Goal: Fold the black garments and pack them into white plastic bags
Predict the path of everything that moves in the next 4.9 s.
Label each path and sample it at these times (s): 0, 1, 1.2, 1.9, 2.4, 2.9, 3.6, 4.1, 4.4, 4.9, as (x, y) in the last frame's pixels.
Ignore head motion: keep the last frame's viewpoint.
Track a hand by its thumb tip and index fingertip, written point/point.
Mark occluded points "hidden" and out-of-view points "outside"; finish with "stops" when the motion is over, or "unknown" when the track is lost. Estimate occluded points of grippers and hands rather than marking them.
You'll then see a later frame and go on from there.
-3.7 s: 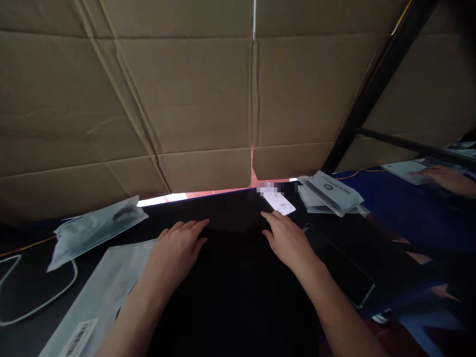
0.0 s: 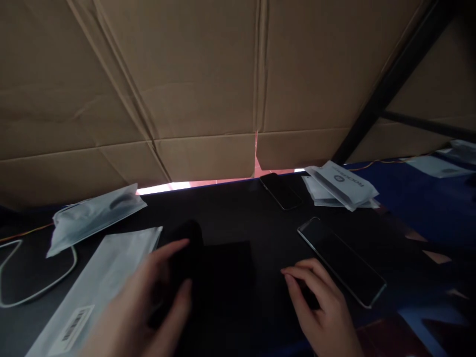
black garment: hidden (220, 291) (216, 295) (241, 290) (220, 285) (224, 290) (221, 285) (217, 298) (233, 291) (219, 294)
frosted white zip bag: (100, 288) (138, 285) (155, 286) (172, 272) (171, 284) (181, 276) (182, 279) (178, 291) (187, 296) (196, 293)
right hand: (291, 278)/(282, 277) (265, 294)/(258, 280) outside/(204, 289) (251, 285)/(240, 264) (222, 292)/(210, 283) (220, 295)/(213, 285) (225, 301)/(211, 284) (189, 328)/(185, 318) (208, 317)/(207, 282) (194, 317)/(187, 311)

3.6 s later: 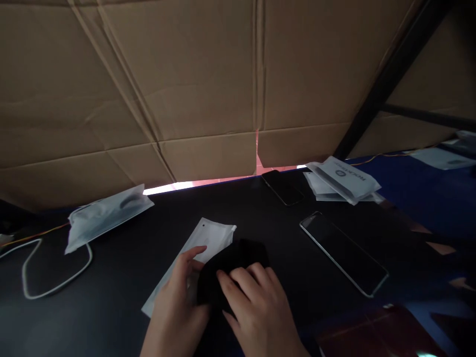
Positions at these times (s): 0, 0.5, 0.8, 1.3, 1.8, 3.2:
black garment: (227, 276) (223, 288) (239, 281) (225, 284) (224, 285) (225, 302)
frosted white zip bag: (190, 270) (188, 279) (195, 284) (203, 279) (208, 287) (222, 303)
left hand: (201, 289)/(203, 253) (206, 278)/(212, 262) (201, 300)/(213, 260) (220, 328)/(225, 262) (208, 300)/(216, 258) (235, 237)/(240, 244)
right hand: (230, 290)/(217, 274) (198, 315)/(194, 305) (216, 305)/(213, 273) (202, 304)/(196, 299) (233, 317)/(222, 278) (251, 238)/(245, 246)

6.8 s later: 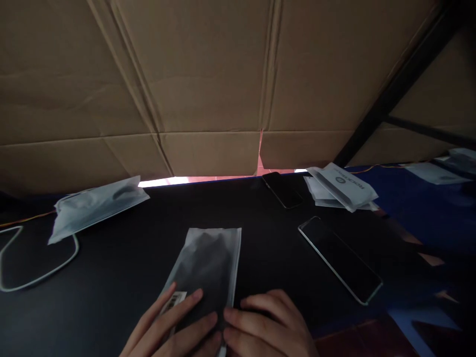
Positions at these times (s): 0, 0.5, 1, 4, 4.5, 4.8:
black garment: (205, 288) (208, 319) (227, 298) hidden hidden hidden
frosted white zip bag: (202, 290) (207, 319) (226, 298) hidden hidden hidden
black garment: hidden hidden hidden (219, 296) (227, 283) (222, 279)
right hand: (235, 337)/(226, 335) (263, 268)/(252, 271) (256, 306)/(247, 278) (281, 269)/(272, 262) (278, 218)/(272, 209) (254, 276)/(246, 247)

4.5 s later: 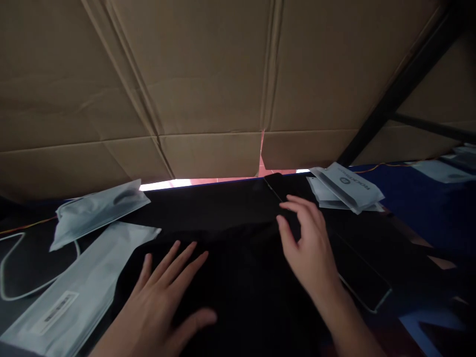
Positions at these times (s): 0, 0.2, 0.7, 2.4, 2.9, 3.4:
black garment: (231, 293) (225, 287) (230, 285) (217, 304) (215, 304) (225, 303)
left hand: (210, 313)/(211, 256) (219, 283)/(216, 241) (213, 252)/(203, 224) (220, 316)/(239, 280) unknown
right hand: (282, 223)/(276, 214) (259, 283)/(250, 253) (260, 248)/(253, 230) (281, 288)/(270, 263) (277, 295)/(272, 256) (278, 289)/(279, 253)

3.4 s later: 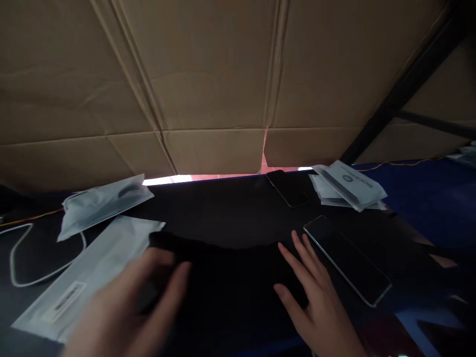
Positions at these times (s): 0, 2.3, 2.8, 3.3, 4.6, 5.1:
frosted white zip bag: (93, 273) hidden (178, 291) hidden (187, 272) (177, 267)
right hand: (278, 281)/(280, 246) (293, 281)/(279, 268) (209, 329)/(208, 336) (238, 303)/(220, 297) (192, 335)/(190, 322) (198, 296)/(195, 274)

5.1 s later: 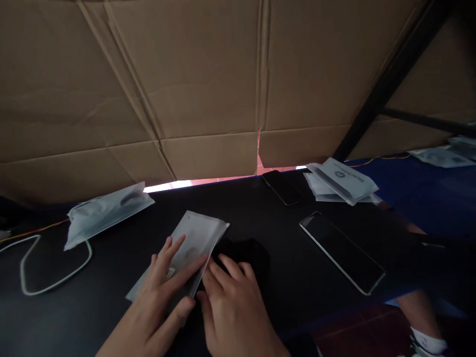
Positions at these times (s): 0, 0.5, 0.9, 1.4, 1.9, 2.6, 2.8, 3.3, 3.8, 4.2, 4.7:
black garment: (234, 288) (233, 290) (242, 287) (225, 282) (226, 283) (225, 287) (215, 292) (213, 286) (219, 294) (214, 293) (214, 283)
frosted white zip bag: (178, 268) (174, 261) (179, 257) (183, 255) (189, 273) (185, 281) (193, 278) (191, 281) (212, 295) (207, 293) (208, 285)
left hand: (186, 298)/(200, 261) (189, 288)/(198, 264) (181, 287)/(195, 280) (193, 288)/(209, 261) (199, 288)/(204, 269) (198, 290)/(201, 251) (207, 303)/(210, 260) (198, 309)/(207, 264) (205, 299)/(210, 262) (219, 311)/(223, 263) (215, 293)/(224, 252)
right hand: (200, 294)/(196, 274) (211, 332)/(201, 290) (239, 298)/(216, 275) (225, 294)/(211, 268) (195, 317)/(196, 310) (225, 310)/(220, 278) (210, 334)/(201, 306) (194, 300)/(186, 265) (236, 331)/(223, 300) (229, 320)/(208, 301) (234, 315)/(214, 293)

